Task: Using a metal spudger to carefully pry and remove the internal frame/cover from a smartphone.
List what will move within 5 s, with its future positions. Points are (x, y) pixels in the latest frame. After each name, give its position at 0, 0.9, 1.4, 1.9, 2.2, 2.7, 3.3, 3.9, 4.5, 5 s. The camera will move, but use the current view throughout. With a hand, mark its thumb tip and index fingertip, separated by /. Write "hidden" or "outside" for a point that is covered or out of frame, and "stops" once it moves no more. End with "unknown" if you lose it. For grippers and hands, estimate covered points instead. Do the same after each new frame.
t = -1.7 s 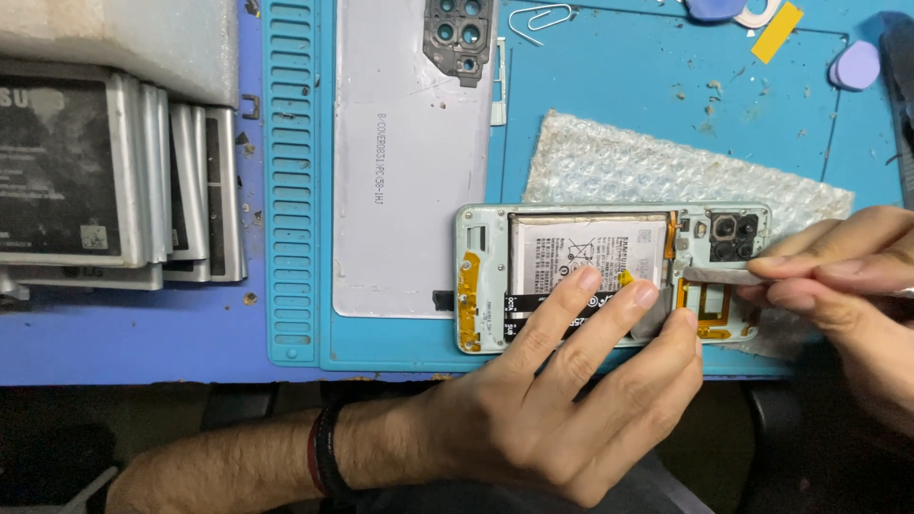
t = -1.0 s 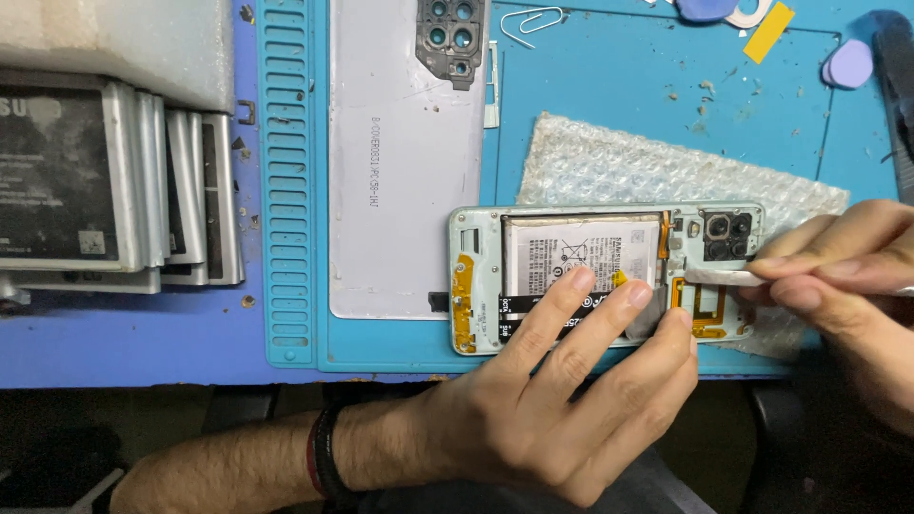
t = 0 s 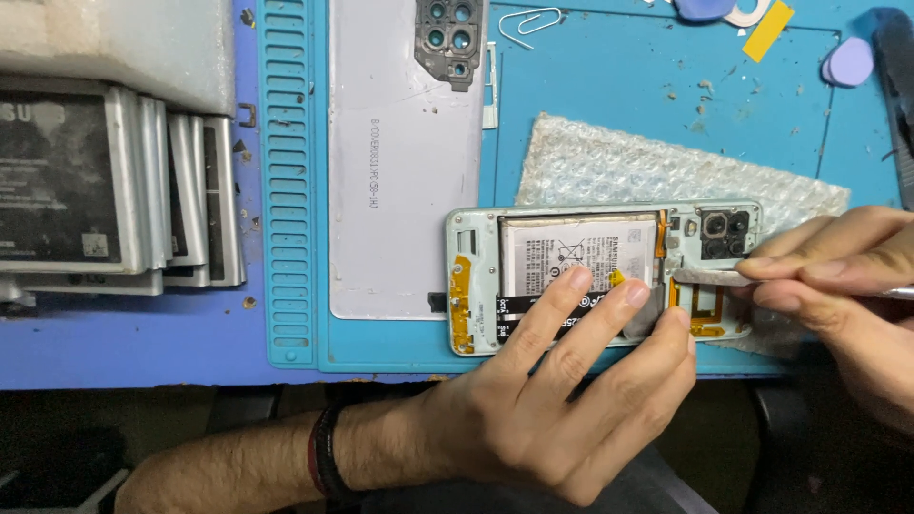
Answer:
metal spudger: (807, 284) (805, 288) (805, 287) (805, 283) (802, 283) (784, 380) (830, 397) (864, 410) (740, 391) (776, 328)
left hand: (671, 383)/(684, 350) (679, 378)/(687, 350) (680, 375)/(685, 349) (680, 377)/(687, 347) (676, 374)/(687, 346) (676, 380)/(690, 337) (685, 405)/(696, 344) (678, 384)/(681, 346) (680, 405)/(686, 331) (677, 364)/(682, 332)
right hand: (778, 294)/(807, 275) (778, 299)/(811, 275) (782, 303)/(823, 275) (780, 299)/(812, 273) (785, 299)/(822, 275) (783, 290)/(721, 208) (728, 268)/(686, 246) (838, 286)/(858, 304) (673, 346)/(638, 224) unknown

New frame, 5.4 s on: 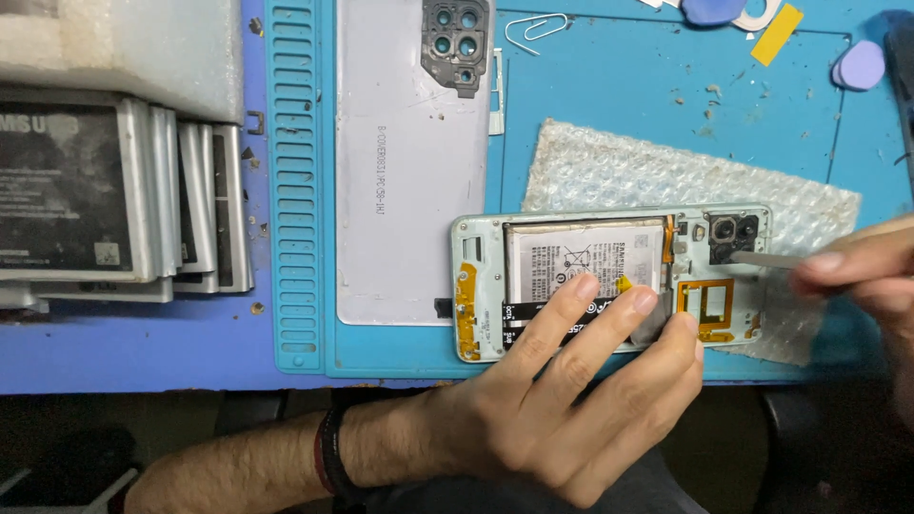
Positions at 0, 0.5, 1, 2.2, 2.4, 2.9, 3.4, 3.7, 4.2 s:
metal spudger: (799, 311) (812, 286) (808, 273) (813, 275) (813, 279) (814, 282) (808, 287) stops
left hand: (682, 381)/(691, 351) (687, 377)/(692, 351) (689, 374)/(691, 350) (686, 399)/(692, 360) (681, 393)/(694, 357) (681, 394)/(692, 359) (683, 400)/(694, 360) (683, 397)/(694, 358) (691, 384)/(698, 355)

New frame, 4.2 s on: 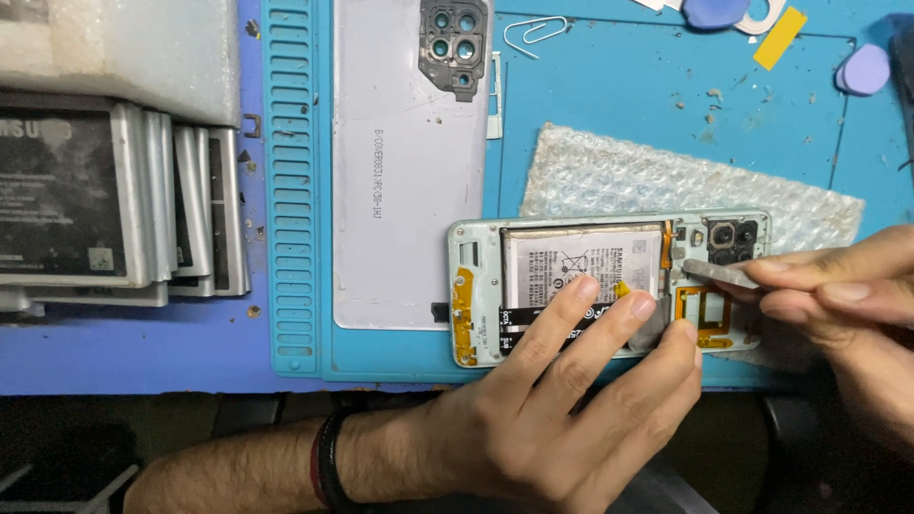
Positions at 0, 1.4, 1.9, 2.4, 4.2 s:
metal spudger: (803, 296) hidden (739, 400) (699, 402) hidden
left hand: (681, 388)/(690, 358) (683, 393)/(688, 357) (667, 436)/(689, 355) (680, 438)/(716, 357) (688, 383)/(681, 365)

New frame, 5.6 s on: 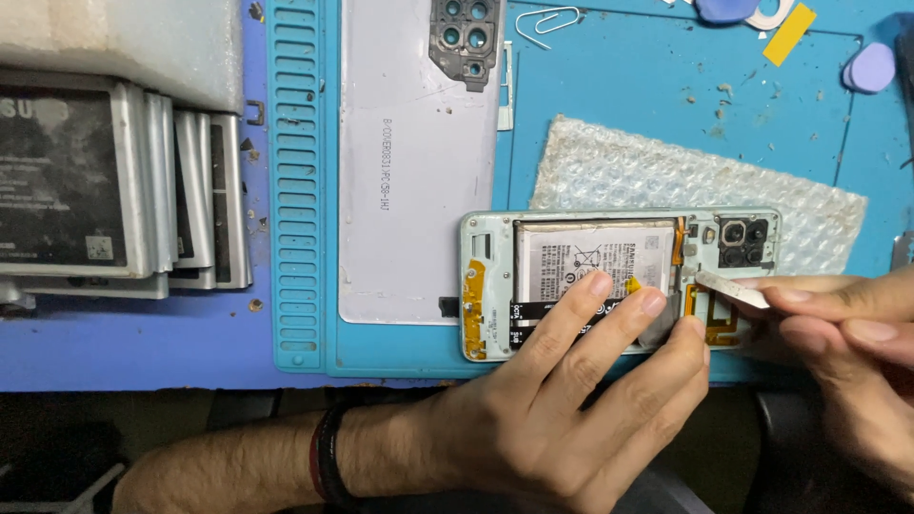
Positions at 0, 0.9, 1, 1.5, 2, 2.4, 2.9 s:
left hand: (688, 400)/(701, 354) (695, 389)/(701, 352) (701, 387)/(701, 352) (708, 379)/(696, 352) (696, 388)/(703, 351) (695, 390)/(702, 346) (695, 382)/(694, 349)
right hand: (802, 326)/(793, 319) (779, 332)/(772, 312) (796, 324)/(797, 318) (794, 335)/(842, 324) (798, 330)/(830, 330) (776, 326)/(770, 304) (845, 395)/(835, 248)

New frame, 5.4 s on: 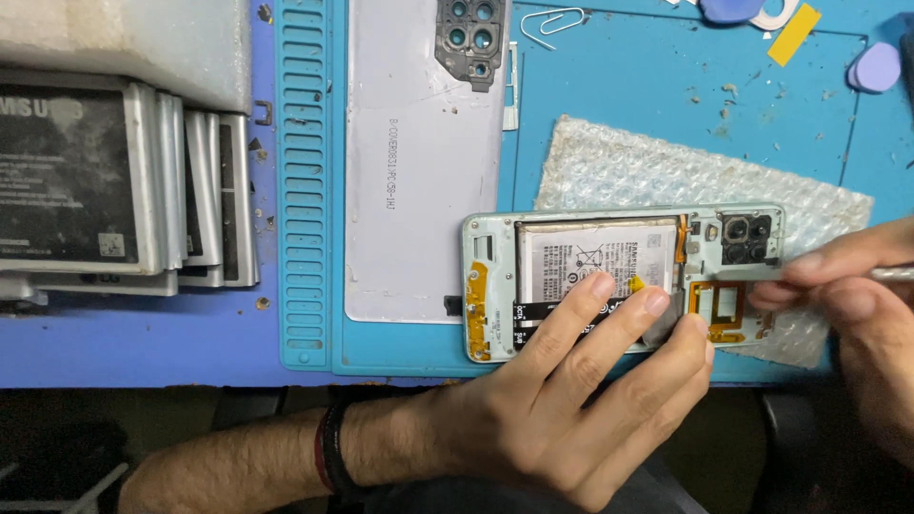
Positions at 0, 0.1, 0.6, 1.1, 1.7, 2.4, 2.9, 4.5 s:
metal spudger: (828, 274) (812, 292) (815, 295) (806, 308) (798, 304) (786, 306) (790, 314) (797, 413)
right hand: (838, 285)/(776, 279) (851, 281)/(781, 277) (803, 317)/(825, 300) (751, 366)/(751, 311) (786, 332)/(785, 300) (773, 318)/(775, 296) (790, 331)/(808, 318) (816, 303)/(751, 219)

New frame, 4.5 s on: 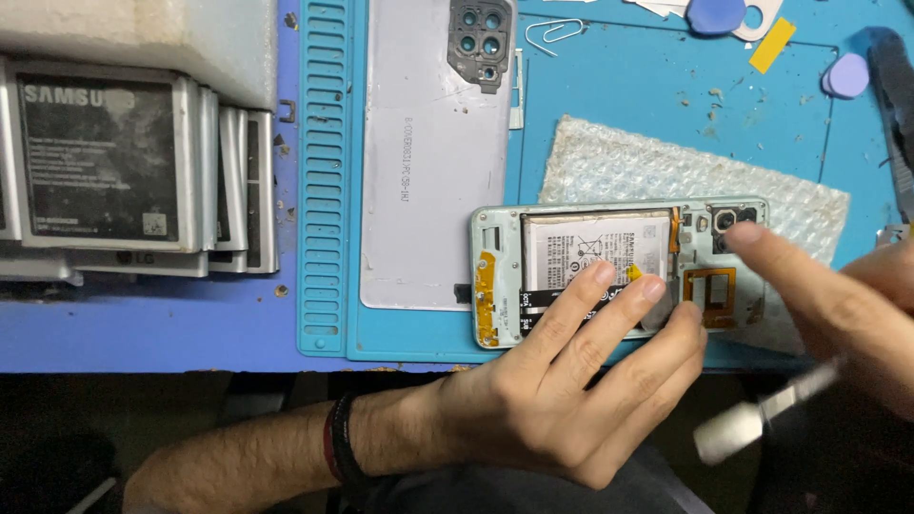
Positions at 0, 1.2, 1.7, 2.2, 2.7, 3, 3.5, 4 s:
metal spudger: (783, 400) (854, 386) (850, 349) (847, 314) (844, 279) (872, 276) (884, 281) (886, 280)
opened smartphone with exposed battery: (620, 273) (617, 275) (616, 272) (622, 279) (621, 278) (664, 275) (643, 279) (706, 271)
left hand: (688, 373)/(696, 327) (679, 367)/(693, 329) (692, 360)/(698, 327) (696, 368)/(698, 341) (714, 404)/(733, 358) (707, 392)/(689, 245) (584, 394)/(587, 287) (653, 353)/(664, 266)
right hand: (797, 297)/(735, 219) (793, 303)/(821, 282) unknown

